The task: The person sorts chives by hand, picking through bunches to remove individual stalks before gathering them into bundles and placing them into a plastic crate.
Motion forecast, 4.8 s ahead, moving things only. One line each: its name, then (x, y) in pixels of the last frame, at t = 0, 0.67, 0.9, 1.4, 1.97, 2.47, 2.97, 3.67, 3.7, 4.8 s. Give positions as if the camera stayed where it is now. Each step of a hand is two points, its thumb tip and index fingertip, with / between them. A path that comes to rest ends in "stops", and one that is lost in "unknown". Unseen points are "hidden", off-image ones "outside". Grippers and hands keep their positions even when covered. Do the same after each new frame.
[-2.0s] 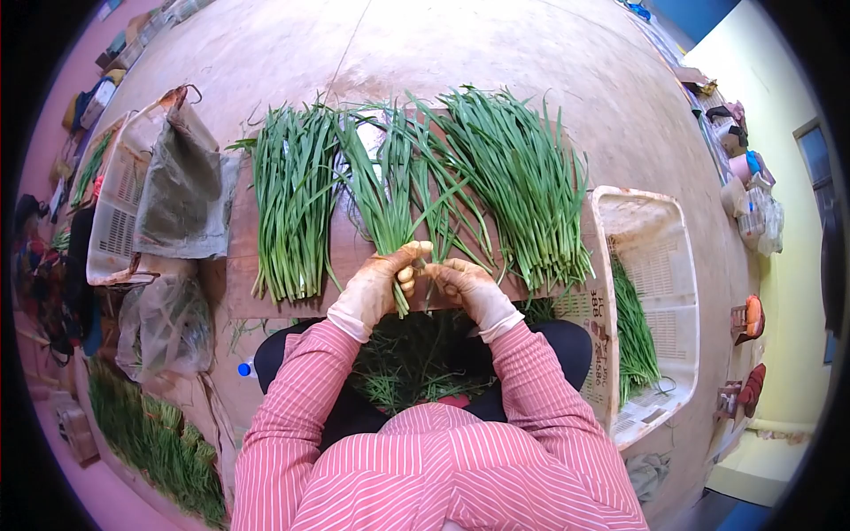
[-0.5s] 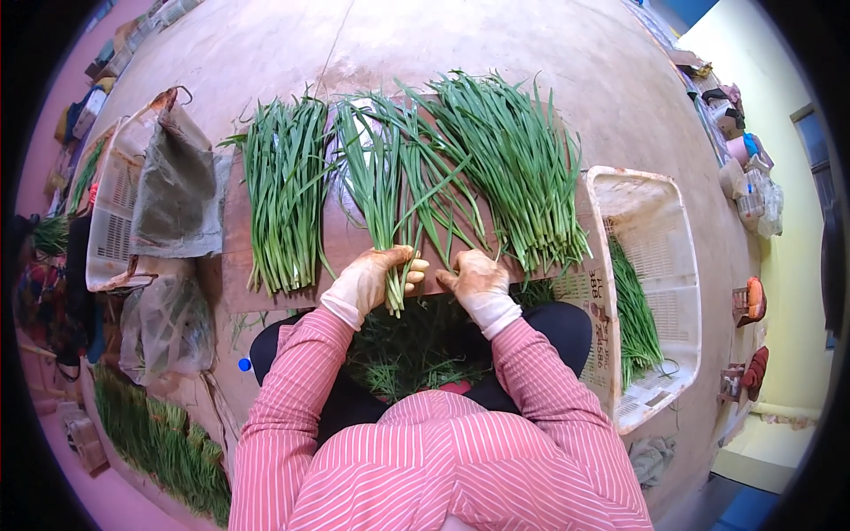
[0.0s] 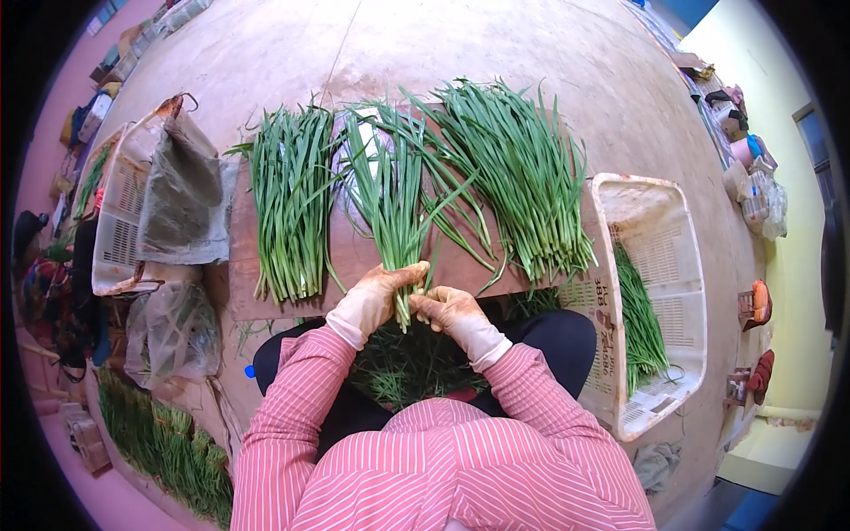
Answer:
thick bunch of green chives: (396, 219) (385, 225) (387, 221) (391, 224) (401, 222) (408, 235) (423, 242) (409, 249) (407, 250) (403, 242)
left hand: (417, 266)/(424, 265) (403, 268)/(415, 266) (411, 272)/(420, 272) (411, 273)/(419, 272) (427, 287)/(428, 273) (437, 313)/(441, 303) (448, 336)/(440, 329) (438, 312)/(441, 311) (438, 312)/(442, 310) (427, 298)/(440, 307)
right hand: (412, 300)/(417, 308) (428, 272)/(430, 258) (415, 242)/(429, 219) (426, 256)/(429, 246) (435, 308)/(426, 319) (435, 301)/(441, 295) (417, 288)/(421, 278) (432, 246)/(430, 228) (422, 245)/(418, 228) (419, 289)/(416, 272)

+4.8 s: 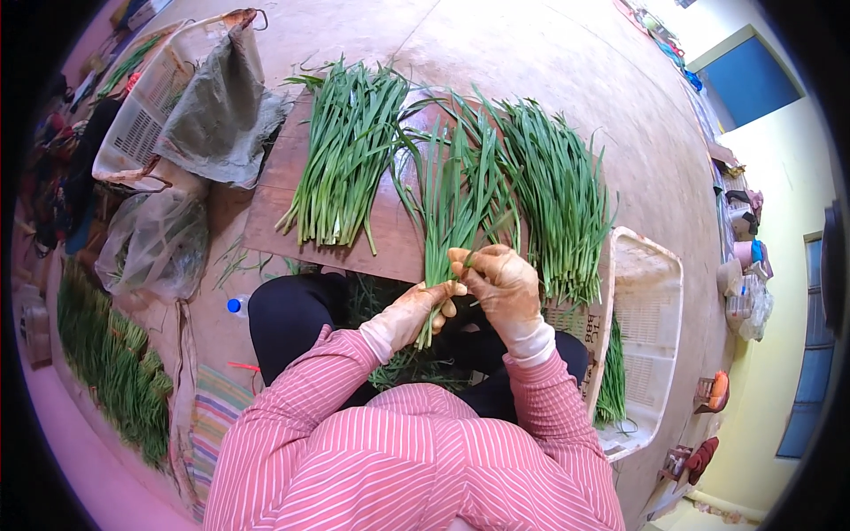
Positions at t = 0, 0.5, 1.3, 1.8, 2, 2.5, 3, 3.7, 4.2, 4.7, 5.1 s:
thick bunch of green chives: (444, 226) (446, 219) (471, 217) (447, 230) (448, 232) (443, 231) (447, 232) (449, 227) (450, 227) (444, 229) (440, 229)
left hand: (450, 285)/(457, 297) (451, 286)/(459, 296) (463, 312)/(434, 278) (452, 292)/(454, 288) (454, 293)/(454, 287) (453, 296)/(455, 290) (445, 284)/(454, 288) (447, 278)/(457, 288) (449, 283)/(452, 287) stops
right hand: (461, 270)/(462, 254) (453, 265)/(453, 251) (446, 269)/(448, 263) (502, 257)/(506, 248) (545, 245)/(538, 237) (451, 235)/(458, 233) (479, 251)/(473, 251) (463, 281)/(442, 278) (507, 241)/(492, 238) (464, 257)/(461, 257) (452, 256)/(465, 255)

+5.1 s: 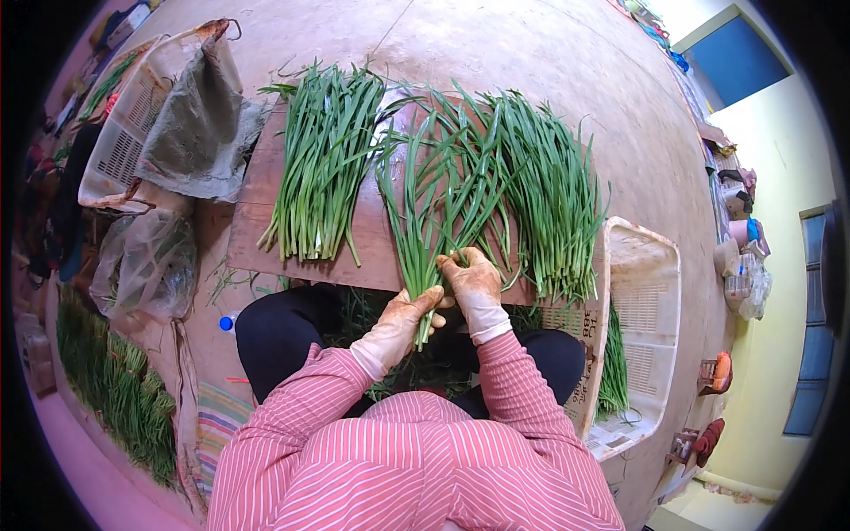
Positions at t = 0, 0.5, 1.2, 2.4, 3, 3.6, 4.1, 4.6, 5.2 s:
thick bunch of green chives: (425, 232) (429, 233) (430, 229) (449, 213) (506, 260) (417, 213) (425, 217) (458, 237) (463, 201)
left hand: (436, 291)/(440, 293) (437, 291)/(439, 292) (434, 289)/(437, 291) (415, 241)/(436, 255) (430, 382)/(457, 375) (424, 263)/(444, 260) (438, 270)/(457, 267) (460, 309)/(446, 323) (476, 301)/(490, 289)
right hand: (439, 260)/(452, 257) (454, 232)/(463, 232) (437, 269)/(432, 263) (601, 500)/(609, 499) (473, 309)/(448, 272) (458, 272)/(469, 273) (434, 318)/(426, 326) (475, 276)/(436, 259) (445, 189)/(476, 177)

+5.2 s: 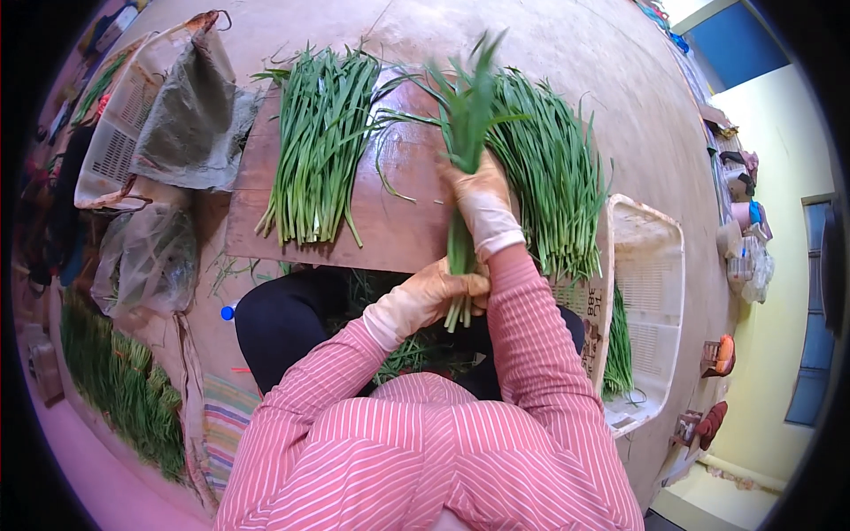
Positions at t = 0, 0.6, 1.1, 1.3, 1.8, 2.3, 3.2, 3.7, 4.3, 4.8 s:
thick bunch of green chives: (465, 179) (436, 193) (468, 209) (438, 190) (331, 132) (333, 137) hidden hidden hidden hidden
left hand: (480, 281)/(494, 269) (446, 260)/(469, 251) (455, 307)/(463, 311) (406, 301)/(417, 302) (278, 186)/(266, 169) (317, 180)/(280, 146) (342, 166)/(288, 142) (353, 164)/(295, 136) (361, 177)/(309, 143) (361, 165)/(304, 140)
right hand: (446, 168)/(477, 156) (430, 310)/(448, 257) (457, 219)/(426, 207) (427, 172)/(410, 175) (319, 99)/(320, 117) (320, 111)/(323, 129) (378, 153)/(384, 149) (365, 218)/(367, 188) (297, 129)/(301, 92) (308, 121)/(304, 118)

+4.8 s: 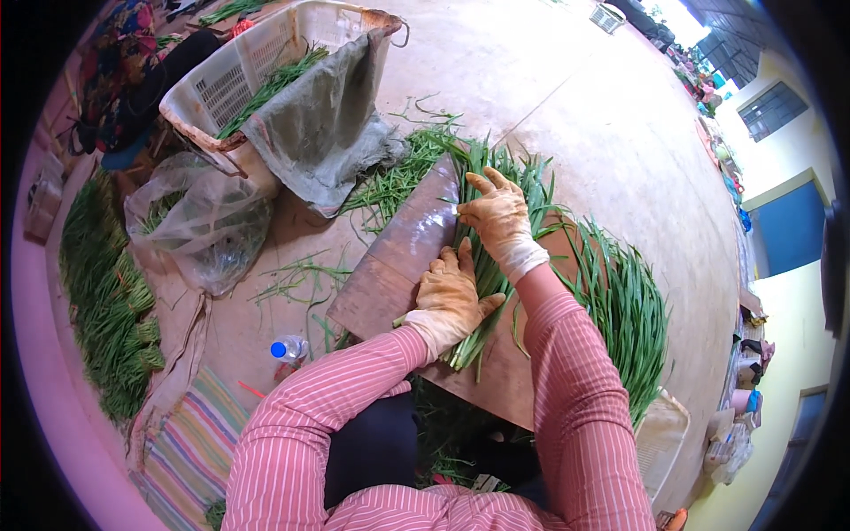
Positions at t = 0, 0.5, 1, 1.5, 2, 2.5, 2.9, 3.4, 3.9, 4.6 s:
small bunch of a few chive stalks: hidden hidden hidden (532, 358) (531, 360) (535, 364) (531, 350) (547, 357) (549, 361) (553, 365)
left hand: (500, 298)/(456, 239) (495, 296)/(450, 235) (558, 360)/(545, 354) (539, 376)/(537, 384) (540, 383)/(537, 393) (544, 392)/(544, 396) (533, 370)/(533, 382) (553, 380)/(550, 392) (553, 374)/(555, 386) (557, 382)/(556, 397)
right hand: (467, 221)/(465, 215) (498, 416)/(496, 395) (551, 414)/(559, 412) (504, 437)/(495, 433) (547, 398)/(551, 403) (519, 425)/(512, 428) (570, 394)/(576, 400) (544, 419)/(534, 417) (550, 423)/(535, 420) (530, 422)/(516, 429)

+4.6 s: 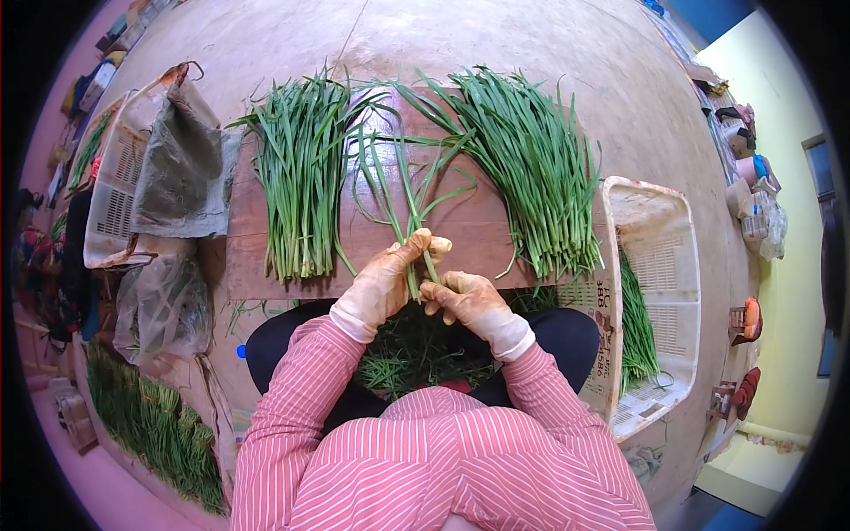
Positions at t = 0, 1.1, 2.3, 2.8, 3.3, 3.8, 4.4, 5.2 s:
small bunch of a few chive stalks: (409, 219) (402, 220) (424, 219) (416, 234) (414, 216) (466, 259) (432, 257) (440, 266)
single chive leaf: hidden (421, 175) (459, 193) (646, 336) hidden hidden hidden hidden
left hand: (418, 231)/(443, 246) (429, 244)/(433, 253) (434, 265)/(441, 271) (425, 247)/(440, 241) (415, 232)/(431, 229) (466, 286)/(480, 279) (458, 279)/(465, 279) (472, 291)/(478, 296)
right hand: (424, 286)/(428, 300) (417, 316)/(417, 330) (427, 241)/(431, 242) (624, 358)/(611, 344) (649, 490)/(651, 488) (450, 331)/(441, 347) (489, 309)/(478, 286) (470, 332)/(479, 331)

